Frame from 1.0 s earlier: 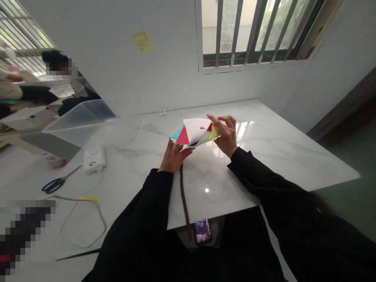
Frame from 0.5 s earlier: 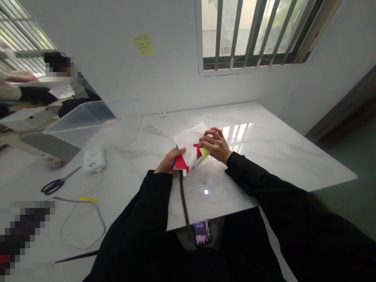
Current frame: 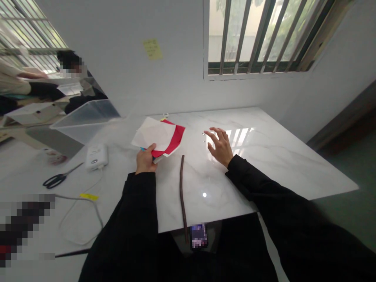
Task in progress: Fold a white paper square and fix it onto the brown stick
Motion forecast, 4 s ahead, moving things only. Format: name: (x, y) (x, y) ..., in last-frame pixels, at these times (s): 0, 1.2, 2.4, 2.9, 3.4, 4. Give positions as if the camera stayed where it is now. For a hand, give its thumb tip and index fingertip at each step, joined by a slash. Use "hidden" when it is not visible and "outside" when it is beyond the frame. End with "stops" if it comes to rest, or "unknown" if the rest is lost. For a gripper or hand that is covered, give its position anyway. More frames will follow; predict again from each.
white paper square: hidden (140, 150) (133, 136) (192, 135) (198, 146) (195, 143)
right hand: (210, 143)/(203, 132) (205, 150)/(202, 148) (206, 149)/(202, 148) (204, 143)/(203, 149) (207, 140)/(207, 141) (200, 142)/(202, 141)

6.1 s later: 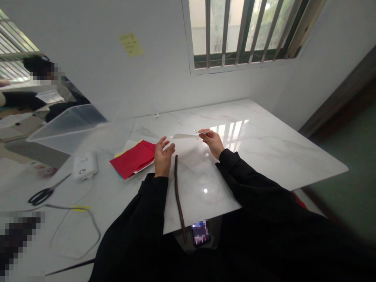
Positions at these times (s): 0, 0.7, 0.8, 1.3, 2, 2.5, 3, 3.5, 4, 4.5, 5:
white paper square: (185, 136) (182, 146) (180, 143) (184, 145) (183, 146) (182, 147) (186, 147) (186, 147) (188, 148) (193, 145) (186, 147)
left hand: (174, 145)/(166, 137) (177, 147)/(172, 140) (174, 147)/(166, 143) (171, 143)/(172, 145) (179, 148)/(176, 143) (180, 148)/(176, 143) (183, 150)/(180, 143) (183, 149)/(180, 146) (183, 149)/(180, 144) (190, 157)/(188, 144) (186, 150)/(182, 149)
right hand: (199, 135)/(198, 133) (195, 144)/(192, 140) (197, 135)/(193, 135) (192, 143)/(197, 143) (195, 140)/(200, 141) (192, 139)/(191, 142) (188, 146)/(189, 148) (188, 146)/(189, 147) (188, 147)/(190, 149) (193, 139)/(194, 141) (185, 146)/(189, 149)

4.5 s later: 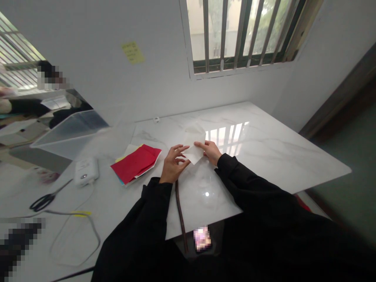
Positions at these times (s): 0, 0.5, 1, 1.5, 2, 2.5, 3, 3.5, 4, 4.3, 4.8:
white paper square: (193, 148) (187, 151) (183, 153) (185, 151) (183, 154) (183, 153) (187, 151) stops
left hand: (191, 161)/(189, 147) (187, 154)/(182, 153) (183, 152)/(175, 144) (184, 154)/(176, 146) (183, 153)/(177, 146) (182, 151)/(179, 147) (184, 153)/(183, 154) (185, 154)/(184, 154) (186, 154)/(186, 153) (186, 153)/(186, 151) (188, 154)/(187, 155)
right hand: (193, 142)/(194, 144) (186, 150)/(189, 153) (190, 148)/(192, 151) (191, 150)/(192, 148) (191, 145)/(192, 150) (187, 155)/(189, 155) stops

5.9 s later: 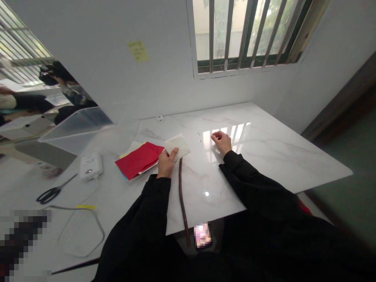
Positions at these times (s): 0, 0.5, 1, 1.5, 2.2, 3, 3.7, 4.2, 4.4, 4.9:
white paper square: (177, 147) (180, 148) (180, 148) (180, 149) (181, 148) (184, 148) (184, 147) (188, 148) (196, 140) (195, 142)
small metal pin: (200, 142) (200, 142) (199, 141) (200, 138) (187, 150) hidden hidden hidden hidden hidden
left hand: (178, 147)/(177, 147) (180, 148)/(179, 146) (182, 149)/(181, 149) (182, 149)/(181, 149) (184, 150)/(183, 150) (187, 150)/(187, 149) (186, 149)/(185, 147) unknown
right hand: (212, 135)/(212, 136) (199, 141)/(200, 141) (200, 142)/(199, 142) (200, 136)/(201, 135) (187, 151)/(186, 149) (186, 150)/(186, 150) (185, 149)/(188, 139) (188, 147)/(189, 146) (195, 140)/(196, 140) (196, 142)/(196, 142)

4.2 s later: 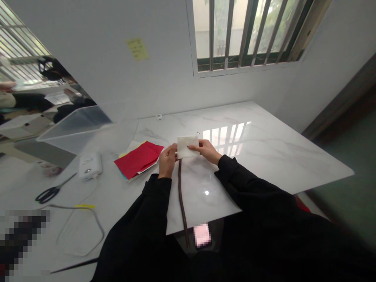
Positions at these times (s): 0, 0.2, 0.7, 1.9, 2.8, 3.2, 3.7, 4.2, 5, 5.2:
white paper square: (188, 147) (196, 139) (195, 141) (196, 154) (196, 159) (194, 158) (194, 157) (195, 156) (201, 143) (201, 144)
brown stick: (181, 201) (181, 201) (181, 201) (172, 200) (174, 199) (174, 200) (174, 200) (179, 202) (177, 191) (178, 191)
right hand: (188, 146)/(188, 145) (195, 140)/(196, 140) (196, 142)/(196, 141) (195, 155)/(195, 154) (194, 157)/(195, 157) (195, 158)/(195, 155) (195, 157)/(194, 154) (195, 156)/(194, 151) (202, 144)/(202, 139) (202, 143)/(202, 139)

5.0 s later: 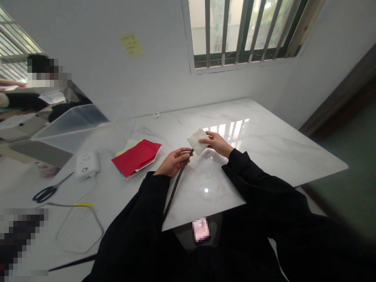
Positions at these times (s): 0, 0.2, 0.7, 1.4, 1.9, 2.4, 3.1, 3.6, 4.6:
white paper square: (199, 141) (198, 141) (191, 136) (187, 133) stops
brown stick: (175, 188) (175, 188) (177, 180) (179, 178) stops
left hand: (190, 155)/(191, 151) (190, 155)/(191, 150) (187, 151)/(186, 147) (183, 148)/(181, 145) stops
right hand: (199, 141)/(199, 137) (199, 140)/(199, 137) (199, 137)/(202, 127) (197, 146)/(197, 144) (198, 145)/(200, 149) (200, 142)/(202, 145) (200, 142)/(201, 144) (201, 142)/(202, 142) (200, 149)/(196, 148)

